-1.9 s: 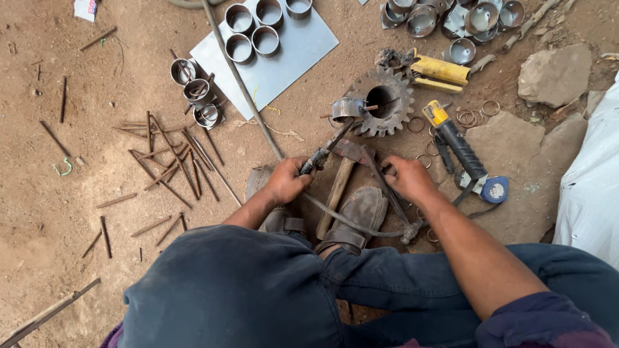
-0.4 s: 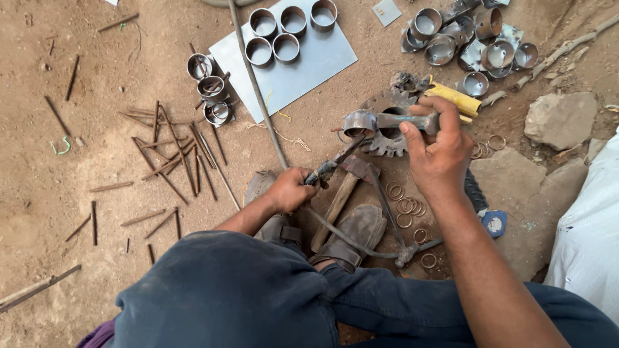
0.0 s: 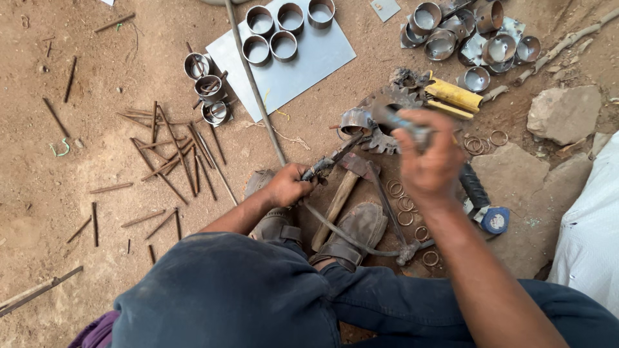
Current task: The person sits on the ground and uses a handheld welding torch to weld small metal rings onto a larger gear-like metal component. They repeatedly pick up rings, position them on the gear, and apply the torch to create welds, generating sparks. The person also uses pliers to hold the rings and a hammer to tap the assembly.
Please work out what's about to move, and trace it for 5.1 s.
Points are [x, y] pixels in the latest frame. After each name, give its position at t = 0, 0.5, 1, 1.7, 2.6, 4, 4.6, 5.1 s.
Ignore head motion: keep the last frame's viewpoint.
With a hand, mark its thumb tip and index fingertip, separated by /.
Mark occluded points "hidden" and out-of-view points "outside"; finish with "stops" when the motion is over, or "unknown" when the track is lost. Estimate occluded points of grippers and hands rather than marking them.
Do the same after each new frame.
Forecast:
black-handled pliers: [328, 161] [329, 163] [329, 163] [329, 161] [330, 157] [252, 149] [202, 123] [198, 120]
metal ring with cross rod: [356, 122] [358, 121] [354, 124] [356, 122] [357, 116] [270, 87] [200, 63] [196, 62]
short blue-grey steel chisel: [402, 124] [402, 121] [393, 124] [412, 121] [412, 143] [386, 206] [391, 204] [392, 203]
left hand: [312, 187]/[314, 189] [314, 186]/[317, 188] [314, 188]/[315, 191] [311, 187]/[318, 188] [314, 186]/[316, 188] [241, 167]/[251, 159] [196, 153]/[213, 129] [197, 153]/[201, 139]
right hand: [394, 127]/[411, 114] [400, 124]/[420, 119] [395, 127]/[409, 121] [404, 127]/[419, 119] [416, 143]/[421, 132] [390, 183]/[400, 163] [393, 183]/[402, 165] [395, 183]/[404, 165]

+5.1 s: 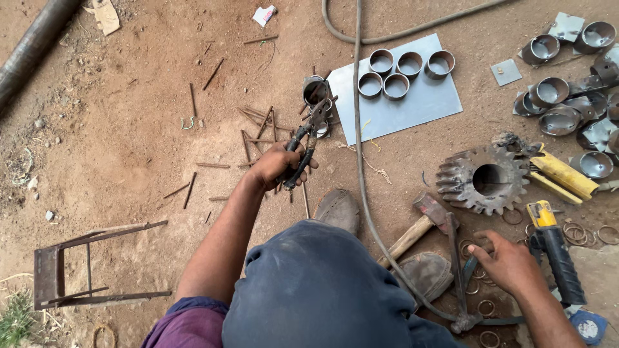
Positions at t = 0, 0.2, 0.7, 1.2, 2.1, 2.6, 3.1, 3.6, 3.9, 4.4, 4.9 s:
black-handled pliers: [307, 138] [307, 137] [300, 120] [287, 116] [307, 125] [343, 163] [346, 177] [331, 187] [336, 190] stops
metal ring with cross rod: [316, 94] [315, 93] [325, 83] [311, 83] [307, 81] [294, 89] stops
short blue-grey steel chisel: [471, 264] [471, 264] [470, 266] [471, 267] [471, 265] [472, 265] [473, 268] [493, 273] stops
left hand: [297, 165]/[303, 154] [303, 154]/[305, 156] [292, 156]/[295, 151] [285, 153]/[286, 140] [302, 144]/[305, 145] [330, 184]/[331, 187] [331, 206]/[332, 189] [324, 215]/[318, 196] [307, 215]/[312, 203] [325, 215]/[357, 168] [401, 329]/[407, 308]
right hand: [470, 249]/[482, 234] [469, 249]/[482, 235] [466, 248]/[479, 233] [467, 249]/[477, 236] [468, 249]/[478, 235] [466, 247]/[477, 233] [465, 246]/[473, 232] [462, 238]/[466, 216] [503, 247]/[497, 206] [530, 261]/[538, 214] [537, 270]/[541, 224]

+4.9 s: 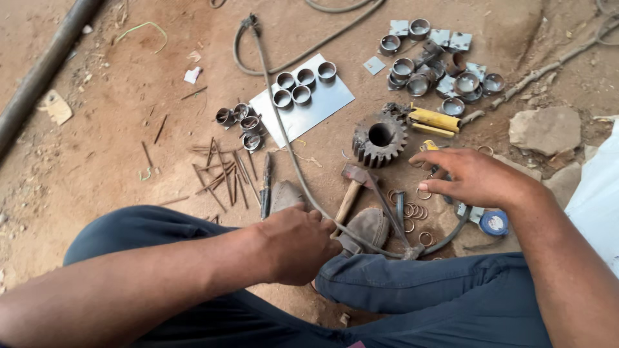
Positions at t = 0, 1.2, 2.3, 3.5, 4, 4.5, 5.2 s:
left hand: [321, 259]/[329, 247] [323, 265]/[337, 245] [330, 247]/[354, 213] [345, 228]/[353, 210] [338, 214]/[362, 203] [342, 218]/[366, 199] [342, 232]/[361, 209]
right hand: [416, 189]/[415, 159] [454, 161]/[457, 139] [437, 171]/[435, 147] [437, 162]/[435, 146] [443, 153]/[447, 150] stops

